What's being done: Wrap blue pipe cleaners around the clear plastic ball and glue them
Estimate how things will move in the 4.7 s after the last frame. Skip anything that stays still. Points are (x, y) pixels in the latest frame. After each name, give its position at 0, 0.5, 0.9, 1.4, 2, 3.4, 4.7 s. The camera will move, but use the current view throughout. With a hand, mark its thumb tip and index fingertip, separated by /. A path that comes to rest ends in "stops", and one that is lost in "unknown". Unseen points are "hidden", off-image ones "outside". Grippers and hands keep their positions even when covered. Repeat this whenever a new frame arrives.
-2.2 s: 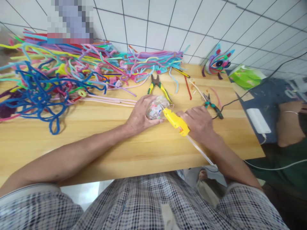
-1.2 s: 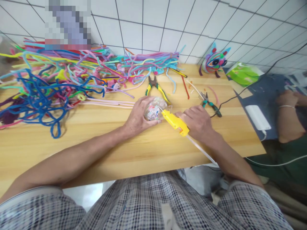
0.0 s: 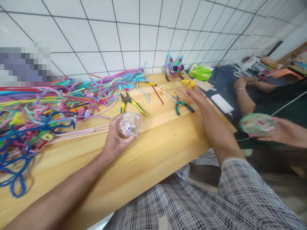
clear plastic ball with multicolored beads: (130, 125) (129, 124) (129, 122) (130, 123) (130, 125) (136, 114) (137, 118)
yellow hot glue gun: (181, 91) (187, 89) (191, 87) stops
clear plastic ball with green beads: (257, 125) (257, 125) (257, 125) (154, 128) (160, 71) stops
left hand: (137, 133)/(123, 115) (137, 133)/(122, 115) (138, 132)/(119, 112) (138, 132)/(122, 114) (137, 133)/(121, 115) (136, 136)/(115, 109) unknown

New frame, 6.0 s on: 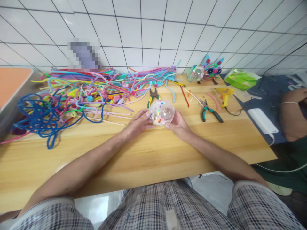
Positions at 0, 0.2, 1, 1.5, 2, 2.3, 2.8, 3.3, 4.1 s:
clear plastic ball with multicolored beads: (162, 113) (160, 114) (152, 116) (154, 120) (155, 123) (155, 124) (152, 121) stops
yellow hot glue gun: (225, 95) (225, 95) (225, 95) (225, 95) (228, 88) (213, 95) (180, 115) (177, 111) (185, 112)
left hand: (150, 112)/(153, 113) (151, 110)/(159, 113) (156, 123)/(148, 106) (159, 130)/(150, 111) (160, 137)/(155, 113) (159, 138)/(155, 113) (157, 132)/(149, 111) stops
right hand: (163, 126)/(163, 109) (159, 132)/(166, 108) (176, 110)/(174, 103) (219, 106)/(227, 103) (222, 97)/(225, 95) (204, 105)/(204, 99) (180, 124)/(178, 123) (177, 120)/(175, 120) (181, 121)/(180, 121)

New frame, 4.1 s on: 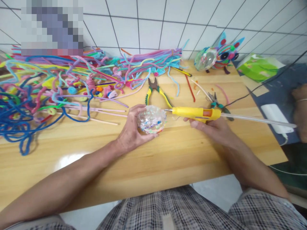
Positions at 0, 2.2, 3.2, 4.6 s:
yellow hot glue gun: (197, 113) (209, 120) (195, 134) (174, 138)
left hand: (158, 134)/(146, 110) (156, 136)/(148, 109) (163, 142)/(155, 112) (163, 141)/(155, 111)
right hand: (188, 122)/(186, 121) (188, 125)/(189, 125) (186, 133)/(186, 132) (182, 130)/(191, 135)

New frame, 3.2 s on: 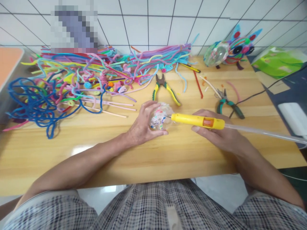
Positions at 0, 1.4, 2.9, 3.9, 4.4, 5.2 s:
yellow hot glue gun: (199, 121) (192, 117) stops
right hand: (191, 127)/(191, 125) (188, 123)/(196, 127) (188, 125)/(199, 129) (189, 123)/(200, 128) (189, 124)/(197, 127) (189, 125)/(196, 129)

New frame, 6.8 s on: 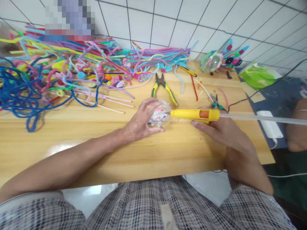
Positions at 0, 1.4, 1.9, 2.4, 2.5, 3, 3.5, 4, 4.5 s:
clear plastic ball with multicolored beads: (160, 114) (158, 115) (160, 114) (159, 113) (159, 114) (159, 114) (151, 99) (155, 107) (165, 104)
yellow hot glue gun: (196, 114) (240, 87) stops
left hand: (165, 132)/(163, 102) (161, 126)/(161, 102) (162, 128)/(162, 103) (162, 128)/(161, 101) (161, 126)/(161, 102) (164, 126)/(160, 100) (143, 91)/(155, 89) (163, 124)/(144, 87) (156, 118)/(154, 98)
right hand: (191, 122)/(196, 125) (229, 90)/(228, 91) (225, 93)/(225, 94) (213, 108)/(215, 104) (206, 111)/(208, 107) (194, 78)/(205, 97) (188, 93)/(193, 107) (175, 113)/(174, 115) (170, 118)/(177, 99)

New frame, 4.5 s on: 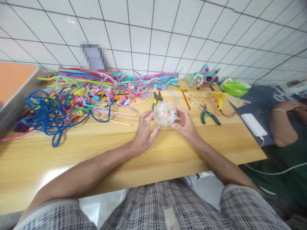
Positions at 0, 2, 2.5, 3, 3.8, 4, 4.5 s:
clear plastic ball with multicolored beads: (165, 114) (161, 124) (162, 124) (159, 121) stops
yellow hot glue gun: (219, 98) hidden (225, 89) (189, 115) (185, 119) stops
left hand: (159, 126)/(156, 111) (164, 135)/(158, 113) (165, 136)/(161, 114) (163, 131)/(156, 112) stops

